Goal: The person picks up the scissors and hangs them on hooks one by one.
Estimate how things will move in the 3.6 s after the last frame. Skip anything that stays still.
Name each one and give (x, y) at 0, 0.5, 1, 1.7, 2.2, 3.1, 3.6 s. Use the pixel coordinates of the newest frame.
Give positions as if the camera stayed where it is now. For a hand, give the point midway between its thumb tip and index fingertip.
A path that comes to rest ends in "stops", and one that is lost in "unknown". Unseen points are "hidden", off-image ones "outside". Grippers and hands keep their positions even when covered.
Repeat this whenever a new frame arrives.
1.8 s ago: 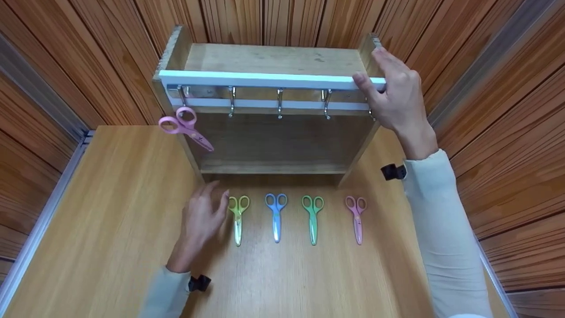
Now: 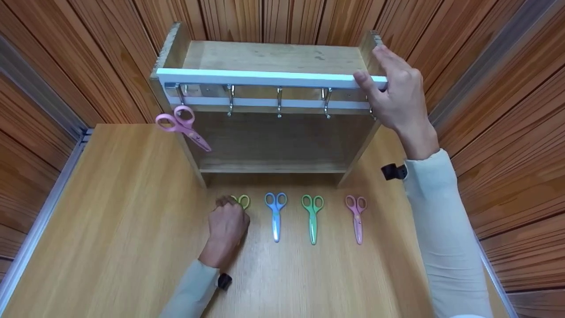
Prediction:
yellow scissors: (237, 209) (236, 207) (231, 201) (235, 197) (232, 181) (228, 160) (227, 144)
left hand: (240, 212) (242, 214) (238, 209) (244, 202) (240, 176) (236, 156) (232, 141)
right hand: (367, 63) (367, 63) (367, 63) (372, 62) (374, 61) (379, 58) (379, 57)

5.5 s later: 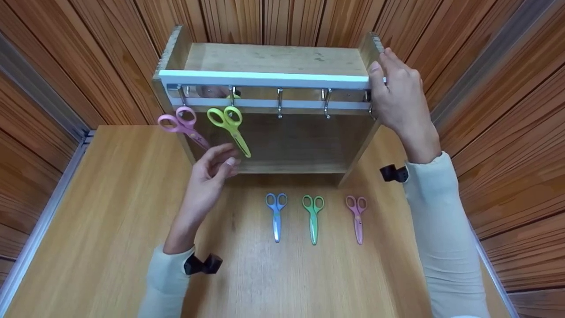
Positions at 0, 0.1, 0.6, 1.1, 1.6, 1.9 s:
left hand: (236, 154) (237, 159) (254, 183) (266, 195) (281, 205) (283, 207)

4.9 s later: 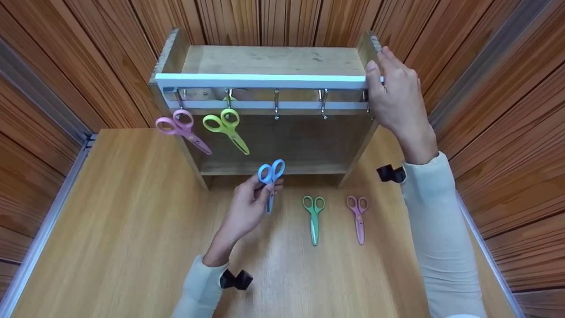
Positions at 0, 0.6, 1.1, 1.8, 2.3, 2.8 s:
blue scissors: (270, 185) (274, 166) (276, 145) (271, 139) stops
left hand: (281, 181) (286, 163) (286, 142) (280, 134) (274, 140) (259, 149)

